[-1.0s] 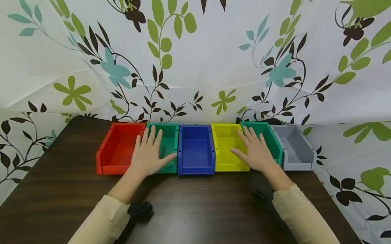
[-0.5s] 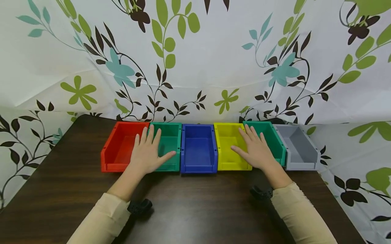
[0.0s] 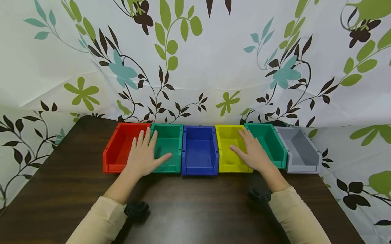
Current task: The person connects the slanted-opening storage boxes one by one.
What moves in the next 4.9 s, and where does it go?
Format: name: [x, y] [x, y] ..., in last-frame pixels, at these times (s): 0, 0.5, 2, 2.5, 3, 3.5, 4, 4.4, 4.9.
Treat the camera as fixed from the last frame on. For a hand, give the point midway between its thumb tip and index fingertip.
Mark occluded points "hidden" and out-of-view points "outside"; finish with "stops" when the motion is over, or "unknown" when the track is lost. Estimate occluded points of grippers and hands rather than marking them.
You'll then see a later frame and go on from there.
green storage box: [166, 148] [166, 148] [159, 148] [159, 146] [159, 141] [160, 142] [160, 139] stops
left hand: [160, 144] [149, 139] [103, 137] stops
right hand: [235, 138] [221, 133] [174, 134] [173, 137] [175, 135] [174, 135] [166, 126] [143, 129] [134, 135]

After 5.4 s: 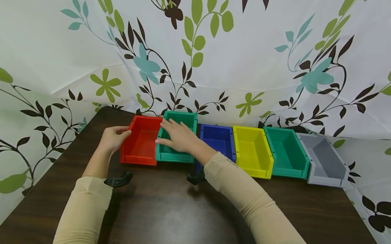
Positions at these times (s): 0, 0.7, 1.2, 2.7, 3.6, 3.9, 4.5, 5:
left hand: [125, 130] [125, 129] [125, 129] [158, 134] [151, 135] [152, 135] [156, 136] [159, 138]

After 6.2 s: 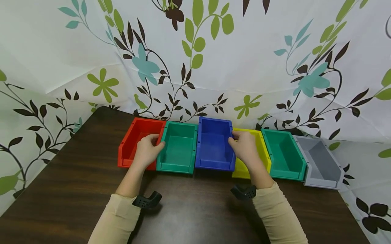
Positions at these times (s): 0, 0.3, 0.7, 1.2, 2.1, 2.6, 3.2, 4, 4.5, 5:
red storage box: [140, 142] [140, 142] [140, 142] [140, 142] [140, 142] [140, 142] [140, 142] [125, 142] stops
green storage box: [178, 147] [178, 147] [178, 147] [177, 147] [178, 147] [178, 147] [177, 147] [162, 146] stops
blue storage box: [215, 144] [215, 145] [215, 145] [215, 145] [214, 149] [214, 150] [213, 152] [197, 150] stops
yellow storage box: [252, 153] [252, 153] [252, 153] [252, 153] [252, 153] [252, 153] [252, 153] [250, 154] [239, 151] [238, 151]
left hand: [158, 139] [158, 139] [158, 139] [158, 139] [158, 139] [158, 139] [156, 139] [140, 136] [169, 136] [177, 142]
right hand: [230, 134] [218, 131] [197, 137] [194, 139] [194, 143] [194, 145] [239, 138] [262, 136] [254, 141] [253, 142]

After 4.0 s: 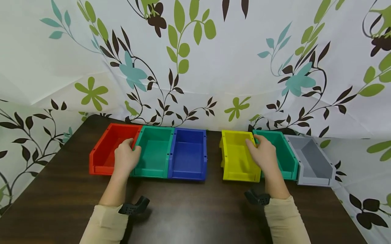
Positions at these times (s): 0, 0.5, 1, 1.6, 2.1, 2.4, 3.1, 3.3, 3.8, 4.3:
yellow storage box: [241, 156] [231, 153] [230, 153] [230, 147] [229, 148] [228, 148] [227, 148] [226, 148] [226, 148] hidden
left hand: [130, 142] [159, 142] [167, 147] stops
right hand: [252, 137] [245, 142] [244, 144] [247, 139] [245, 139] [244, 140] [240, 136] [234, 135] [209, 138] unknown

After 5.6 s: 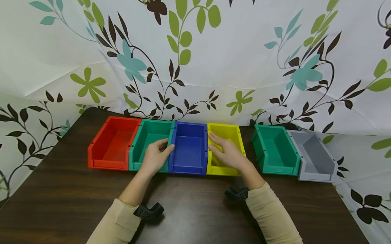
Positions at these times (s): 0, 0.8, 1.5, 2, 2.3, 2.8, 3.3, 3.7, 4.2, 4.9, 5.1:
red storage box: [114, 143] [114, 144] [95, 142] [81, 141] stops
green storage box: [151, 146] [150, 146] [133, 144] [120, 144] stops
blue storage box: hidden [187, 148] [170, 146] [157, 145] stops
yellow storage box: [225, 149] [224, 151] [207, 147] [194, 148] stops
green storage box: [276, 150] [276, 150] [274, 148] [273, 148] [271, 148] [256, 146] [241, 146] [235, 142] [233, 142] stops
right hand: [207, 141] [229, 135] [284, 136] [275, 136] [282, 137] [274, 136] [258, 139] [252, 136] [250, 135] [239, 133] [226, 136]

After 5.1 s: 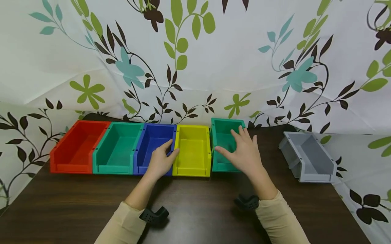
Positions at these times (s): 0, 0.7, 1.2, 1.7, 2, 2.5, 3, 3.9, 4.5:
right hand: [224, 139] [211, 141] [211, 142] [210, 144] [210, 145] [210, 146] [209, 147] [272, 136] [326, 150]

